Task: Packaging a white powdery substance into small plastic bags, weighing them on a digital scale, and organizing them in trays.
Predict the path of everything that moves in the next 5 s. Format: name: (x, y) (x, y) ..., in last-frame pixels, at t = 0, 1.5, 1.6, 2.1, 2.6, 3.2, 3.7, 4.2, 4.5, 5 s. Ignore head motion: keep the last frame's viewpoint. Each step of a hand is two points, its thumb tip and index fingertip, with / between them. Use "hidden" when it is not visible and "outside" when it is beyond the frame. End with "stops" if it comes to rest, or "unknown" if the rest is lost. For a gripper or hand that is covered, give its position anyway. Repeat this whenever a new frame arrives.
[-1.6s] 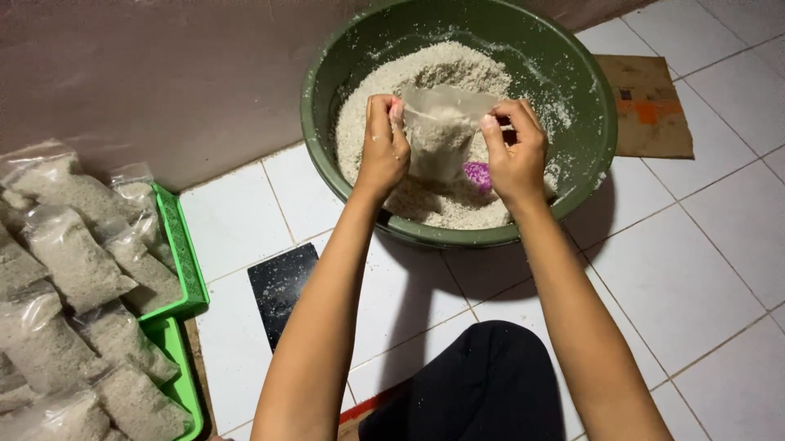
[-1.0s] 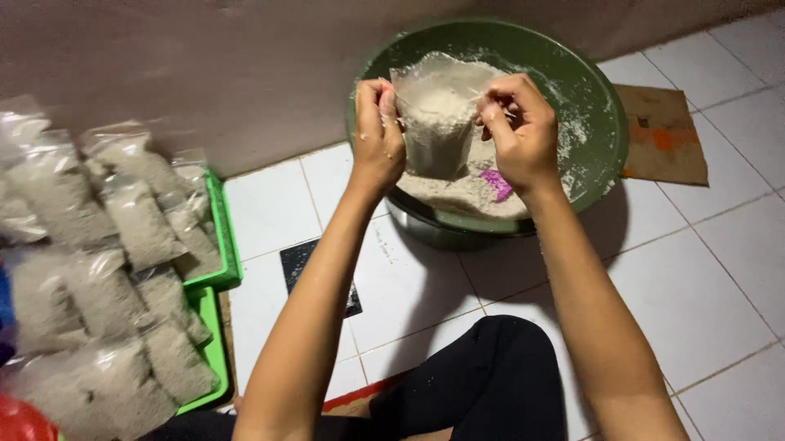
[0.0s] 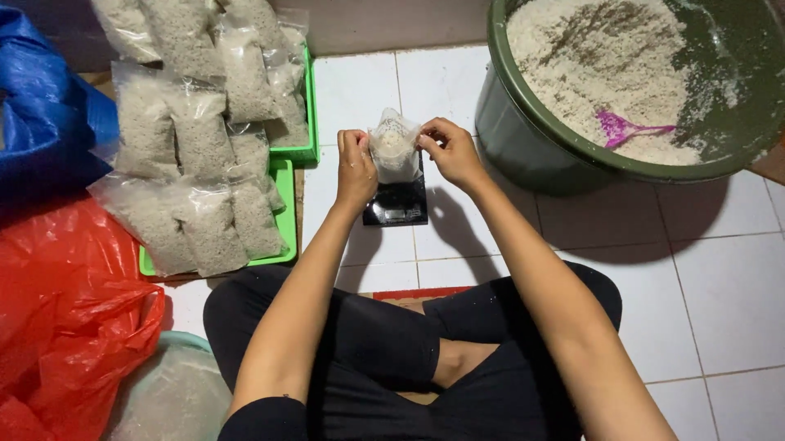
clear bag filled with white powder: (394, 149) (398, 157) (398, 156) (398, 161) (397, 161) (538, 100) (688, 59) (661, 22) (619, 39) (611, 44)
left hand: (365, 140)/(368, 143) (377, 170)/(375, 151) (378, 170)/(376, 150) (376, 169)/(375, 155) (393, 184)/(377, 159) (523, 116)/(509, 75) (664, 44)/(651, 10) (671, 81)/outside (595, 95)/outside (582, 100)/(595, 1)
right hand: (420, 139)/(419, 137) (422, 166)/(422, 151) (422, 166)/(421, 149) (422, 162)/(421, 153) (426, 165)/(421, 159) (586, 97)/(589, 84) (750, 42)/(756, 32) (696, 54)/(688, 46) (684, 128)/(647, 104) (616, 137)/(609, 137)

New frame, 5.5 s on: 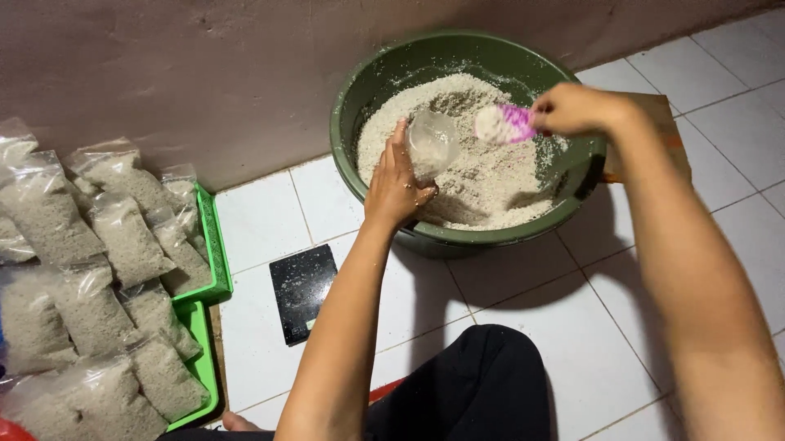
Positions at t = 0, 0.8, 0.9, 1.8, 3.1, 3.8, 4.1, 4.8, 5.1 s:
clear bag filled with white powder: (430, 143) (435, 143) (435, 141) (442, 156) (350, 190) (287, 284) (298, 284) (298, 275) (300, 277)
pink plastic spoon: (515, 121) (505, 100) (521, 103) (499, 179) stops
left hand: (432, 190)/(401, 120) (427, 187)/(404, 118) (429, 189)/(401, 117) (419, 154)/(418, 143) (299, 180)/(302, 173) (260, 289)/(265, 287) (273, 291)/(274, 287) (283, 296)/(271, 272) (287, 294)/(268, 268)
right hand: (536, 122)/(541, 134) (539, 97)/(556, 110) (550, 112)/(572, 115) (467, 152)/(465, 150) (399, 164)/(398, 169) (313, 269)/(308, 269) (323, 270)/(320, 268) (324, 270)/(320, 252) (319, 266)/(321, 256)

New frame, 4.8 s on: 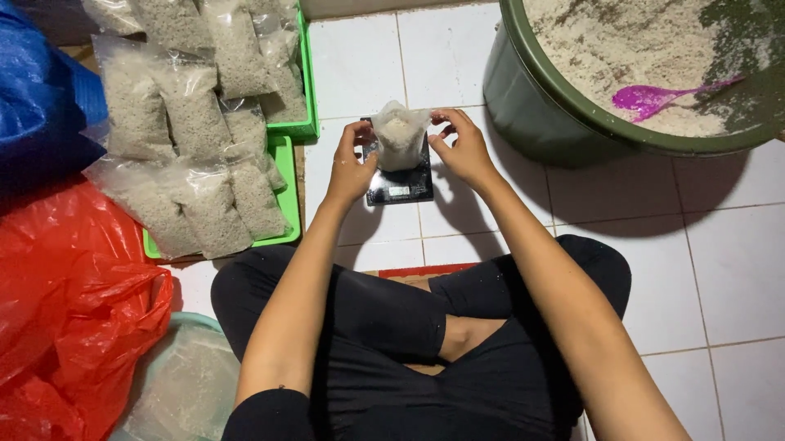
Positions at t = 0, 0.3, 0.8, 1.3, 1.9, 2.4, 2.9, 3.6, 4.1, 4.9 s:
clear bag filled with white powder: (399, 137) (398, 140) (388, 143) (390, 145) (389, 143) (386, 145) (384, 144) (389, 141) stops
left hand: (376, 155)/(371, 124) (380, 155)/(367, 119) (396, 162)/(385, 127) (389, 149)/(386, 134) (385, 147)/(385, 131) (384, 140)/(384, 136) (384, 139)/(385, 135) (369, 147)/(378, 132) (382, 140)/(383, 134) (364, 141)/(369, 135)
right hand: (430, 139)/(430, 117) (422, 135)/(426, 124) (411, 147)/(413, 138) (408, 149)/(410, 138) (404, 139)/(405, 134) (398, 144)/(401, 133) (393, 140)/(396, 134) (411, 139)/(409, 131) (408, 141)/(407, 130) (418, 133)/(418, 130)

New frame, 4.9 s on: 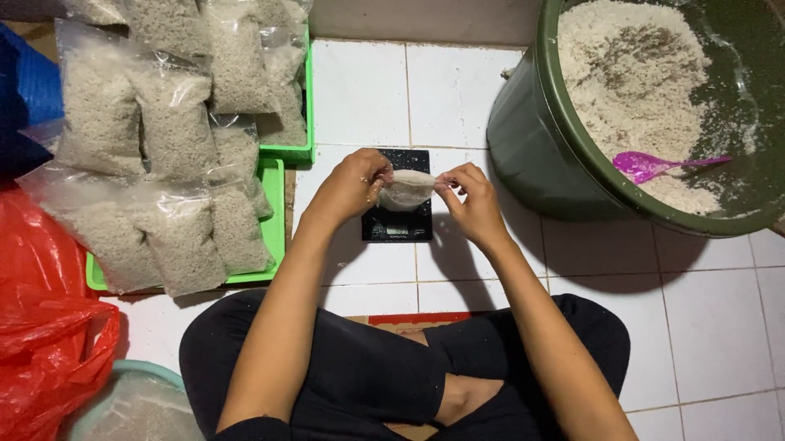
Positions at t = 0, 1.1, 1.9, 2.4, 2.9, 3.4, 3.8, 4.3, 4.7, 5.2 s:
clear bag filled with white powder: (406, 190) (401, 186) (200, 167) (45, 84) (101, 74) (85, 107) (94, 124) stops
left hand: (377, 187)/(384, 181) (371, 179)/(377, 176) (270, 208)/(135, 182) (118, 142)/outside (147, 117)/(37, 99) (146, 185)/(47, 167) (147, 395)/(130, 382) outside (187, 432)/(93, 415) (171, 432)/(79, 413)
right hand: (437, 187)/(438, 183) (437, 180)/(440, 180) (225, 174)/(230, 176) (384, 243)/(385, 238) (412, 268)/(409, 272) (429, 278)/(426, 278) (473, 282)/(469, 278) (474, 282)/(472, 282) (468, 289)/(463, 287) (467, 300)/(463, 296)

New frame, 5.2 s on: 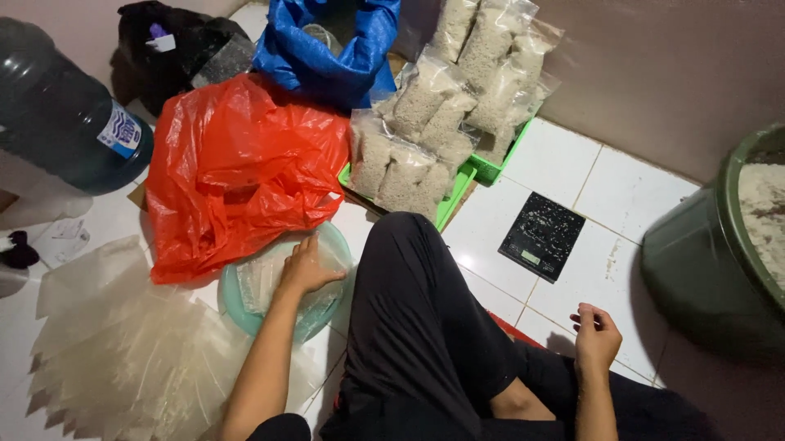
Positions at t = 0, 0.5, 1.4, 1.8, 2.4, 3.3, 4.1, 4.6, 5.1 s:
clear plastic zip bag: (307, 267) (321, 190) (647, 245) (718, 249) outside outside outside outside outside
left hand: (342, 275)/(313, 232) (334, 198)/(311, 160) (673, 218)/(662, 179) (763, 246)/(751, 187) outside outside outside outside outside
right hand: (583, 310)/(579, 309) (575, 311)/(573, 309) (589, 311)/(658, 272) (653, 315)/(725, 274) outside outside outside outside outside

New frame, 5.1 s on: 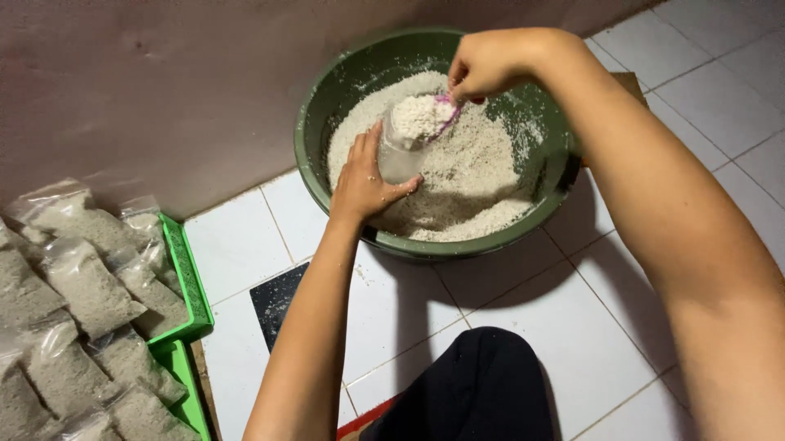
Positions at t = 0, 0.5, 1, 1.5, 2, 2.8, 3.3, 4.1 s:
pink plastic spoon: (439, 114) (405, 130) (472, 97) (456, 160) (448, 153) (432, 110) (410, 129) (435, 168)
left hand: (419, 184)/(378, 120) (413, 179)/(375, 124) (411, 179)/(376, 126) (414, 182)/(381, 127) (414, 181)/(380, 127) (418, 188)/(382, 124) (419, 188)/(363, 111) (418, 181)/(385, 125)
right hand: (463, 101)/(459, 101) (431, 115)/(438, 113) (491, 121)/(494, 116) (462, 171)/(471, 169) (459, 148)/(459, 153) (453, 95)/(462, 91) (439, 111)/(449, 112) (452, 170)/(457, 166)

